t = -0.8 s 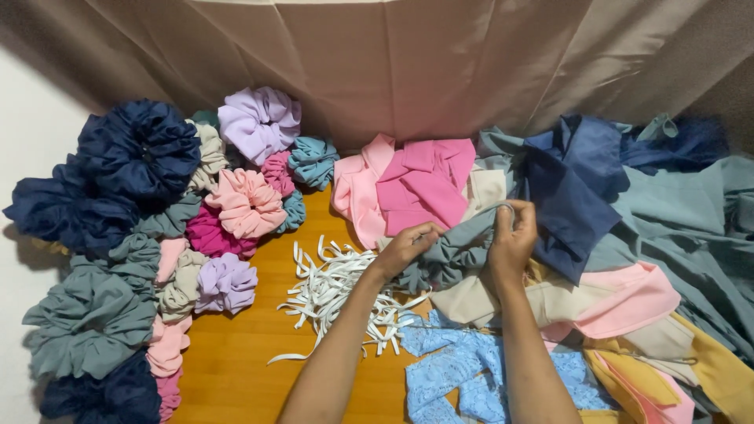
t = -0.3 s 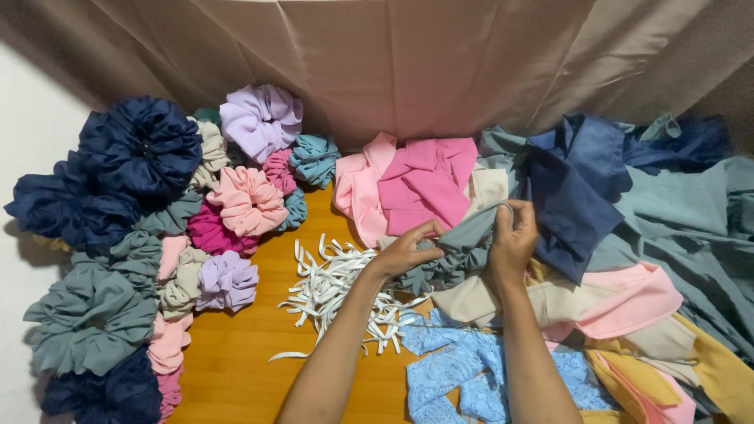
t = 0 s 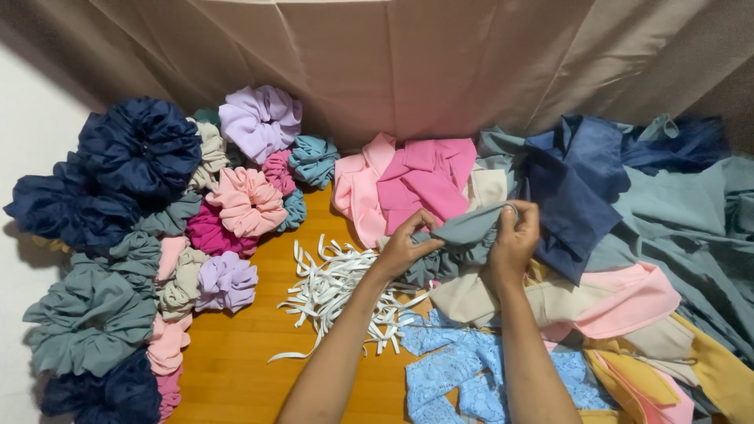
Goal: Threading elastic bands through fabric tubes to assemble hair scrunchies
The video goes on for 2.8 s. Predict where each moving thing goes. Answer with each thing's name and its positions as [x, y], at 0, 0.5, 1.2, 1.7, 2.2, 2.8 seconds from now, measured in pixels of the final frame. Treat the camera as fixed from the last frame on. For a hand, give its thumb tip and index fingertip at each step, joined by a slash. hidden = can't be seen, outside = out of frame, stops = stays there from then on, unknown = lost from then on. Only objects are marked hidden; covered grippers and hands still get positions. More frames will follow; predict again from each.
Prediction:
gray-green fabric scrunchie: [457, 245] [444, 239] [450, 239] [440, 245] [456, 239] [437, 241]
left hand: [446, 244]/[438, 230] [427, 228]/[428, 210] [444, 233]/[441, 224] [435, 227]/[434, 222] [447, 238]/[440, 220] [422, 218]/[422, 214]
right hand: [511, 206]/[510, 205] [475, 223]/[474, 199] [481, 215]/[477, 212] [462, 231]/[447, 207] [497, 208]/[499, 206] [444, 228]/[456, 199]

